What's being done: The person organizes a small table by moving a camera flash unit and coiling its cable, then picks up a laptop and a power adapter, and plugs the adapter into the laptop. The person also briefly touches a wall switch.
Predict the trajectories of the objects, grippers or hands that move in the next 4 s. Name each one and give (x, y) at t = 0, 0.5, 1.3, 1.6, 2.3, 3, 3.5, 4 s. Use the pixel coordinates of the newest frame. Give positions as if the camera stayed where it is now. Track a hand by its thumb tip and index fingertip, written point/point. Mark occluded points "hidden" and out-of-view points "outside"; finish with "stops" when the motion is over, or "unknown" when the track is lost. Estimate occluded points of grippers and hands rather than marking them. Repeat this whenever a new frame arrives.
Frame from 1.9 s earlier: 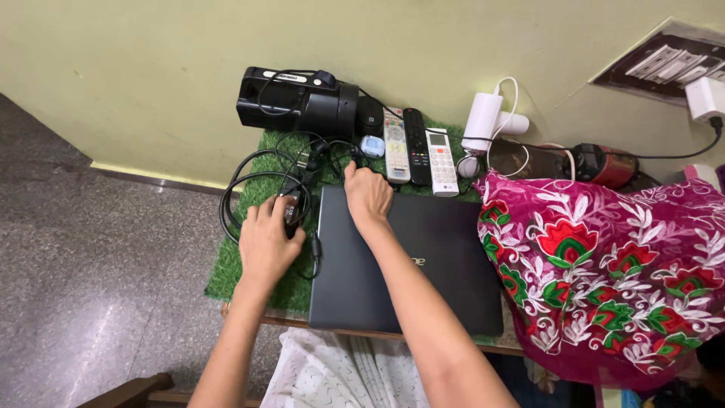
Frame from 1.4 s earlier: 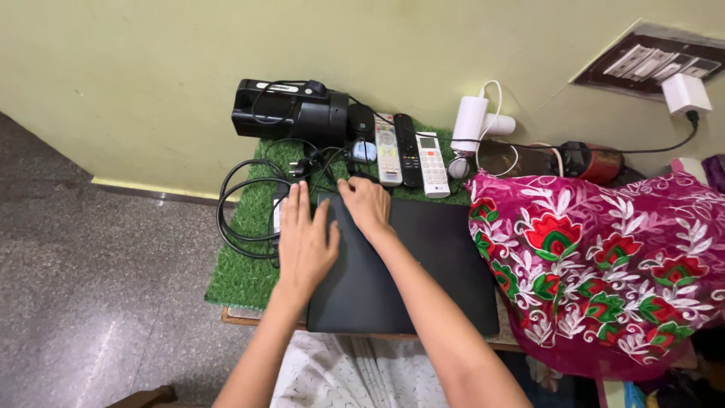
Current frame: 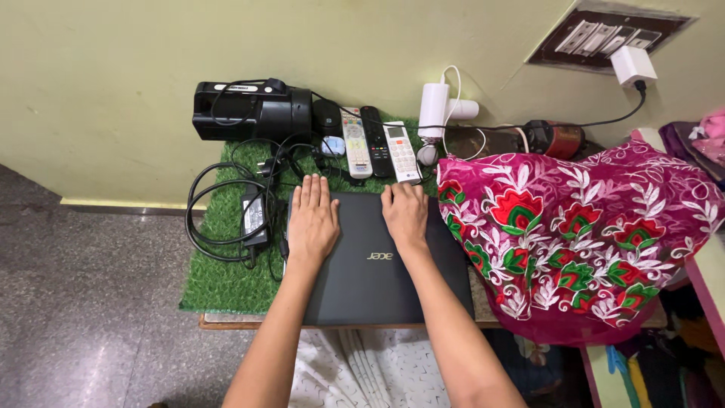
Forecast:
left hand: (335, 201)/(321, 176) (336, 199)/(321, 176) (334, 200)/(320, 178) (334, 201)/(320, 179) (335, 202)/(321, 181) (334, 200)/(321, 181) (325, 204)/(320, 188) (252, 185)/(255, 167)
right hand: (386, 188)/(393, 194) (388, 187)/(394, 194) (387, 188)/(393, 195) (387, 189)/(393, 195) (388, 189)/(394, 195) (387, 189)/(394, 196) (363, 198)/(366, 196) (295, 193)/(292, 183)

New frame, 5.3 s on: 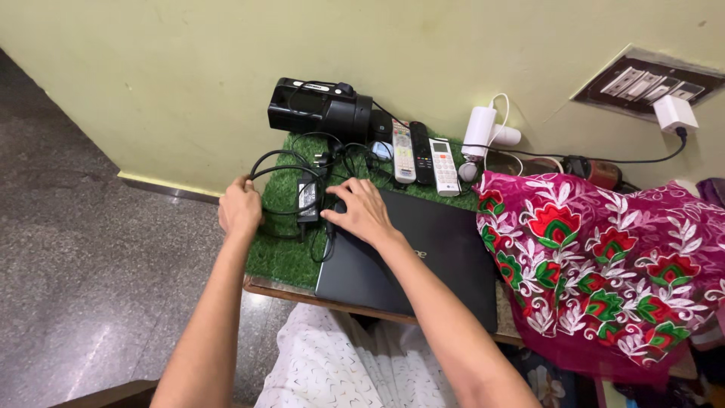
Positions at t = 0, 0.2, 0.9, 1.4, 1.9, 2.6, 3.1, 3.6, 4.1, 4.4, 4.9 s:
black laptop power adapter with cable and plug: (307, 199) (306, 199) (308, 197) (309, 200) (306, 200) (299, 206) (291, 219) (279, 225) (301, 222) (300, 222) (306, 223)
left hand: (247, 181)/(248, 178) (249, 187)/(251, 181) (257, 180)/(260, 172) (260, 184)/(256, 175) (250, 185)/(252, 178) (249, 186)/(254, 181) (242, 184)/(249, 181) (257, 189)/(257, 186) (257, 184)/(252, 181) (258, 175)/(256, 174) (263, 167)/(261, 159)
right hand: (324, 215)/(332, 194) (326, 214)/(329, 194) (329, 214)/(330, 207) (327, 215)/(329, 205) (322, 235)/(323, 214) (308, 241)/(316, 234) (298, 247)/(302, 238) (301, 235)/(296, 223) (307, 273)/(297, 265) (311, 243)/(303, 235) (338, 194)/(329, 187)

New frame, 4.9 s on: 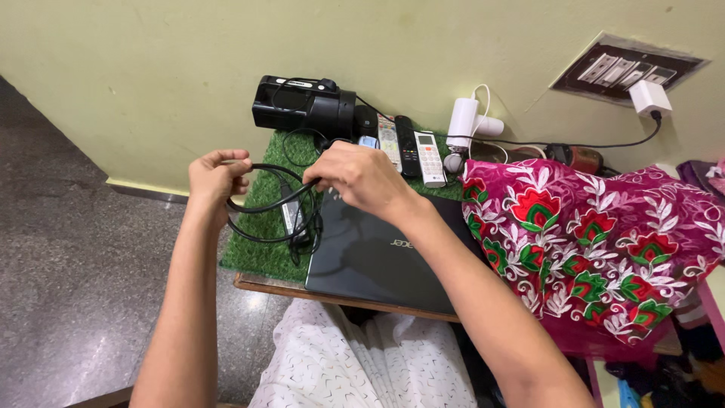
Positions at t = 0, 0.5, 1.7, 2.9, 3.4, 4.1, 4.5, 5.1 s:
left hand: (248, 163)/(245, 156) (222, 134)/(215, 132) (259, 151)/(265, 158) (217, 130)/(226, 130) (255, 133)/(264, 139) (294, 153)/(287, 148) (309, 135)/(306, 137) (221, 149)/(228, 152)
right hand: (322, 185)/(311, 178) (326, 191)/(320, 185) (328, 161)/(316, 152) (312, 181)/(311, 161) (302, 168)/(308, 153) (328, 143)/(332, 133) (341, 124)/(347, 129) (432, 112)/(427, 65)

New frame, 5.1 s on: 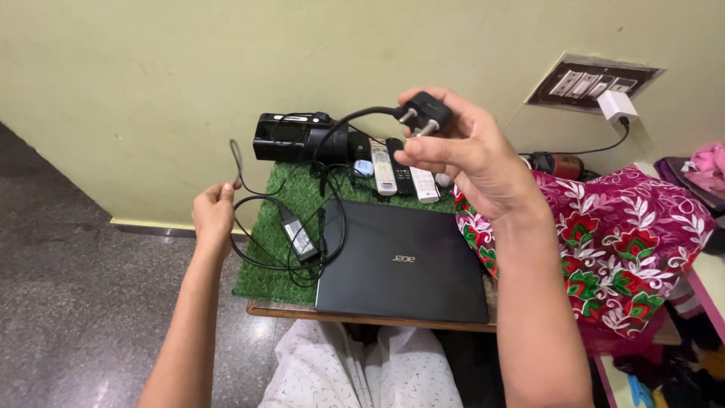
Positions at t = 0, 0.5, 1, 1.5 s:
black laptop power adapter with cable and plug: (299, 237) (306, 243) (311, 248) (310, 237)
left hand: (228, 184)/(235, 185) (303, 159)/(313, 143) (310, 155)/(295, 137) (329, 141)/(340, 147)
right hand: (415, 146)/(407, 105) (339, 160)/(337, 111) (302, 155)/(321, 138) (297, 125)/(322, 108)

